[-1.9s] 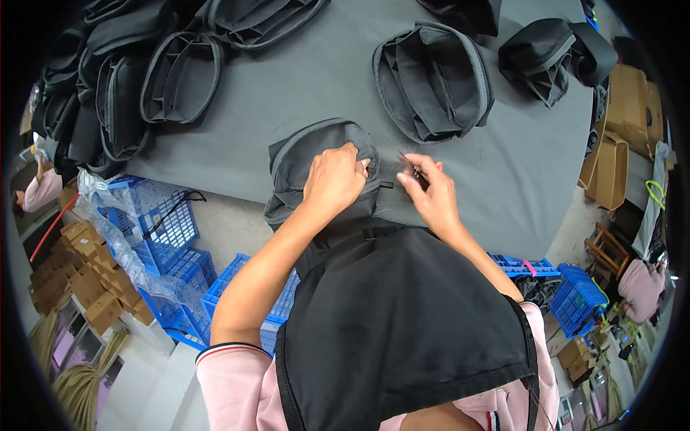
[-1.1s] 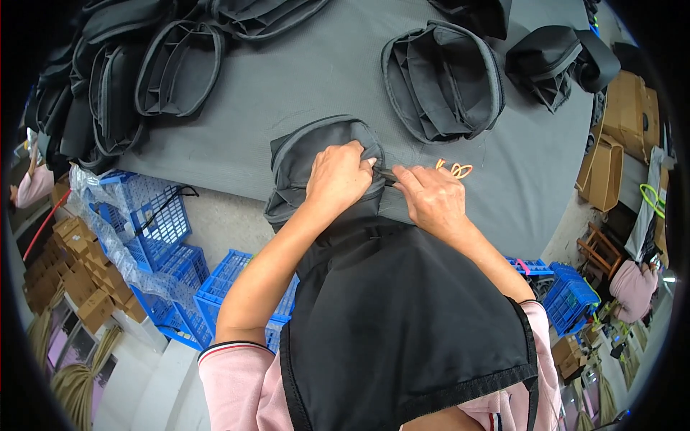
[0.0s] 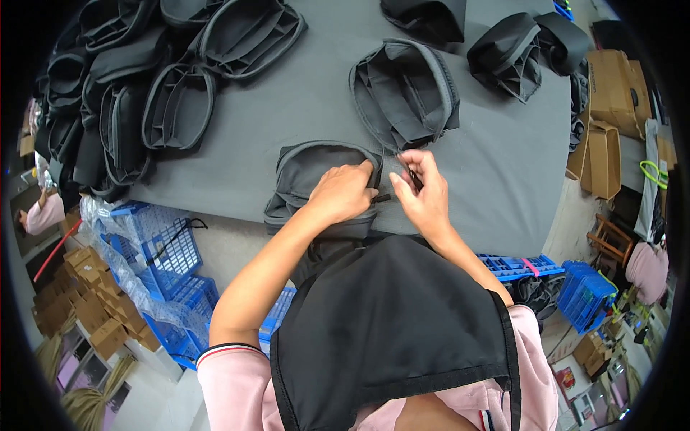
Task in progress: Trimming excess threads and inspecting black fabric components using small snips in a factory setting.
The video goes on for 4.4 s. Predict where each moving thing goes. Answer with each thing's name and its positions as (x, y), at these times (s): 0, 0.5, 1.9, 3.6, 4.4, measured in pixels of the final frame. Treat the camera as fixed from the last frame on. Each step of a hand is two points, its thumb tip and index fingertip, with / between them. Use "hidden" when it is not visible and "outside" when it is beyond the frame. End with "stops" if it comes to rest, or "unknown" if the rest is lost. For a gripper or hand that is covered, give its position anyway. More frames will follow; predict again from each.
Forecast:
thread snips with orange cord: (411, 173) (391, 189) (387, 212) (463, 95) (445, 152)
black fabric pouch with dividers: (323, 191) (331, 202) (338, 205) hidden hidden
black fabric pouch with dividers: (404, 95) (404, 95) (404, 95) (406, 84) (352, 160)
left hand: (373, 194)/(363, 177) (374, 214)/(370, 188) (355, 172)/(360, 172) (347, 88)/(354, 80) (371, 207)/(390, 186)
right hand: (392, 178)/(401, 161) (392, 198)/(395, 179) (390, 219)/(393, 204) (439, 100)/(464, 106) (423, 156)/(427, 161)

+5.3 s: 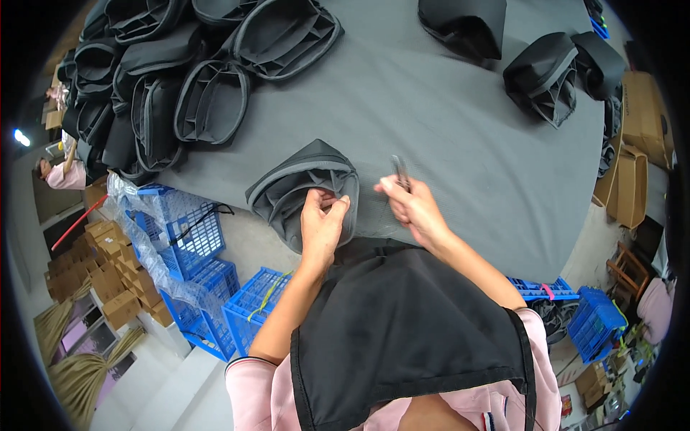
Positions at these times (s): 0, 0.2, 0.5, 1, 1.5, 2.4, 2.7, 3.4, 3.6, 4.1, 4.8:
thread snips with orange cord: (401, 176) (380, 172) (396, 196) (387, 200) (379, 198) (374, 212) (389, 206) (401, 189) (404, 190) (408, 234) (422, 221)
black fabric pouch with dividers: (305, 196) (308, 196) (305, 193) (308, 194) (307, 196) (307, 188) (304, 187) (338, 210) (344, 206) (344, 209) (348, 216)
left hand: (347, 197)/(338, 191) (355, 196)/(341, 194) (350, 188)/(338, 196) (354, 188)/(341, 191) (357, 190)/(341, 191) (358, 181)/(339, 183) (351, 188)/(338, 183) (371, 240)/(370, 239) (381, 244)/(378, 228) (384, 250)/(385, 233) (381, 249)/(374, 260)
right hand: (377, 190)/(378, 193) (360, 185)/(367, 187) (387, 202)/(395, 186) (384, 205)/(388, 190) (383, 206)/(384, 193) (375, 219)/(375, 204) (376, 215)/(375, 196) (385, 208)/(383, 202) (393, 194)/(398, 182) (412, 243)/(410, 225) (422, 233)/(420, 219)

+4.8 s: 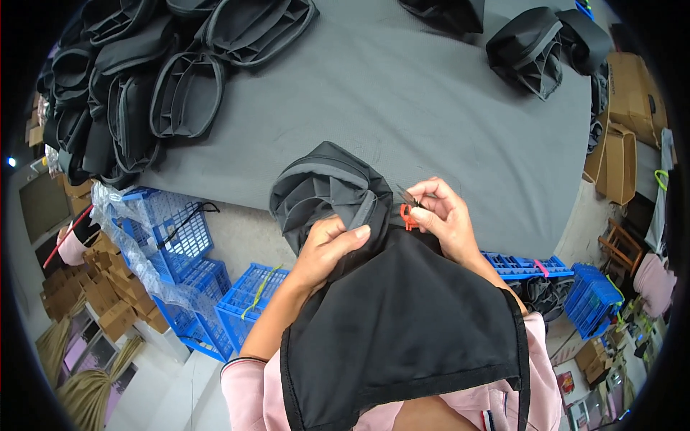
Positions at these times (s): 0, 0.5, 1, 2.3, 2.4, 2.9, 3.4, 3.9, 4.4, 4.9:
thread snips with orange cord: (410, 199) (395, 210) (394, 187) (394, 179) (394, 180) (393, 179) (391, 164) (394, 167) (399, 184) (394, 180)
black fabric pouch with dividers: (330, 199) (330, 202) (330, 173) (327, 184) (327, 185) (326, 185) (324, 177) (323, 182) (330, 184) (330, 185)
left hand: (368, 232)/(361, 245) (354, 234)/(369, 230) (298, 123)/(322, 118) (377, 155)/(362, 163) (377, 155)/(362, 163) (377, 153)/(361, 162) (375, 193)/(351, 171) (363, 174)/(352, 174) (369, 166)/(360, 173) (370, 167)/(361, 169)
right hand: (411, 212)/(407, 198) (388, 221)/(387, 202) (374, 193)/(393, 163) (396, 188)/(395, 169) (395, 187)/(394, 169) (395, 184)/(394, 168) (376, 174)/(385, 171) (379, 180)/(380, 175) (404, 191)/(403, 173) (402, 188)/(401, 170)

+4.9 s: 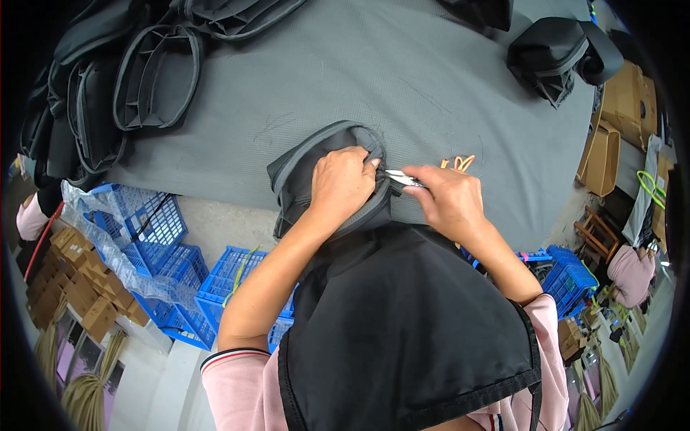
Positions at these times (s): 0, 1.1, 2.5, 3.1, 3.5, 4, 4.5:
thread snips with orange cord: (403, 179) (429, 174) (418, 210) (423, 214) (481, 182) (510, 130) outside
black fabric pouch with dividers: (328, 180) (333, 186) (353, 212) (366, 210) (370, 66) hidden hidden
black fabric pouch with dividers: (479, 11) (479, 11) (479, 11) (479, 11) (479, 11) (479, 11) outside
left hand: (374, 162)/(362, 162) (388, 175)/(371, 161) (379, 180)/(381, 171) (390, 184)/(392, 170) (279, 11)/(289, 8) unknown
right hand: (411, 188)/(412, 169) (419, 173)/(429, 158) (419, 219)/(422, 200) (424, 218)/(429, 204) (461, 188)/(474, 167) (493, 118)/(488, 118) outside

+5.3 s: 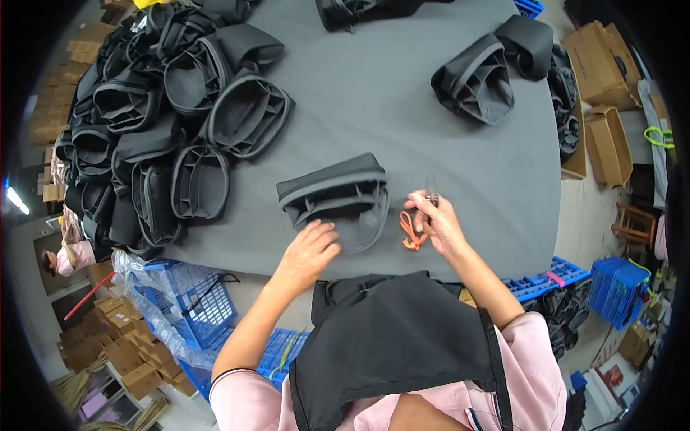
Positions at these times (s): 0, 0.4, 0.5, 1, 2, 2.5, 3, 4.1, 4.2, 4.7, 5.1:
thread snips with orange cord: (432, 197) (391, 202) (386, 205) (396, 233) (389, 227) (380, 236) (388, 220) (406, 245) (404, 247) (410, 247) (410, 243)
black fabric pouch with dividers: (334, 203) (317, 213) (316, 212) (314, 212) (321, 212) (328, 202) (335, 202) (343, 232) (344, 230) (345, 233) (350, 237)
left hand: (327, 255)/(336, 246) (364, 232)/(336, 222) (364, 223)/(341, 216) (359, 217)/(344, 219) (359, 218)/(346, 220) (370, 213)/(351, 216) (363, 235)/(354, 216) (386, 254)/(379, 244) (387, 254)/(381, 244) (390, 254)/(382, 251) (388, 248)/(382, 253)
right hand: (416, 195)/(411, 200) (372, 212)/(373, 207) (369, 213)/(371, 208) (390, 237)/(392, 223) (384, 233)/(387, 219) (379, 243)/(378, 229) (377, 232)/(374, 218) (407, 250)/(411, 236) (403, 252)/(405, 239) (407, 252)/(409, 241) (410, 252)/(410, 239)

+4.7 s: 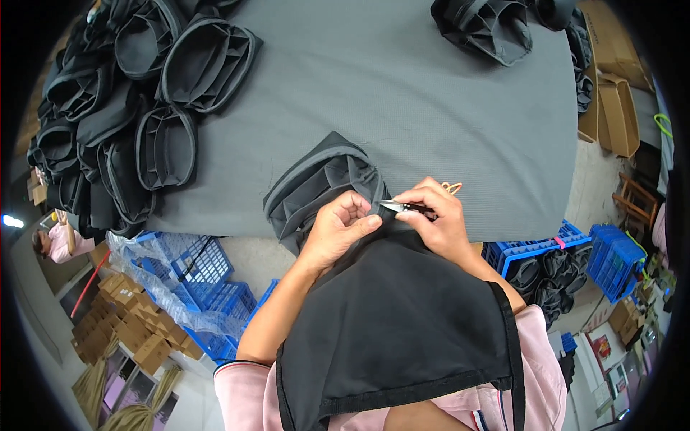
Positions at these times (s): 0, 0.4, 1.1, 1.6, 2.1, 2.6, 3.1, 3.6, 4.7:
thread snips with orange cord: (405, 207) (405, 201) (392, 204) (381, 128) (416, 189) (397, 183) (410, 172) (415, 161) (399, 175)
black fabric pouch with dividers: (326, 193) (332, 197) (340, 174) (334, 188) (331, 184) (331, 184) (330, 174) (331, 166) (332, 167)
left hand: (381, 217)/(372, 212) (379, 209)/(371, 215) (293, 133)/(317, 130) (382, 165)/(368, 164) (379, 156)/(366, 154) (380, 156)/(366, 154) (379, 189)/(360, 169) (376, 165)/(360, 161) (378, 159)/(364, 160)
right hand: (401, 213)/(404, 200) (405, 211)/(405, 195) (372, 211)/(392, 182) (367, 145)/(371, 148) (408, 194)/(413, 176) (404, 191)/(407, 175) (391, 177)/(396, 170) (397, 170)/(396, 163) (410, 179)/(409, 167)

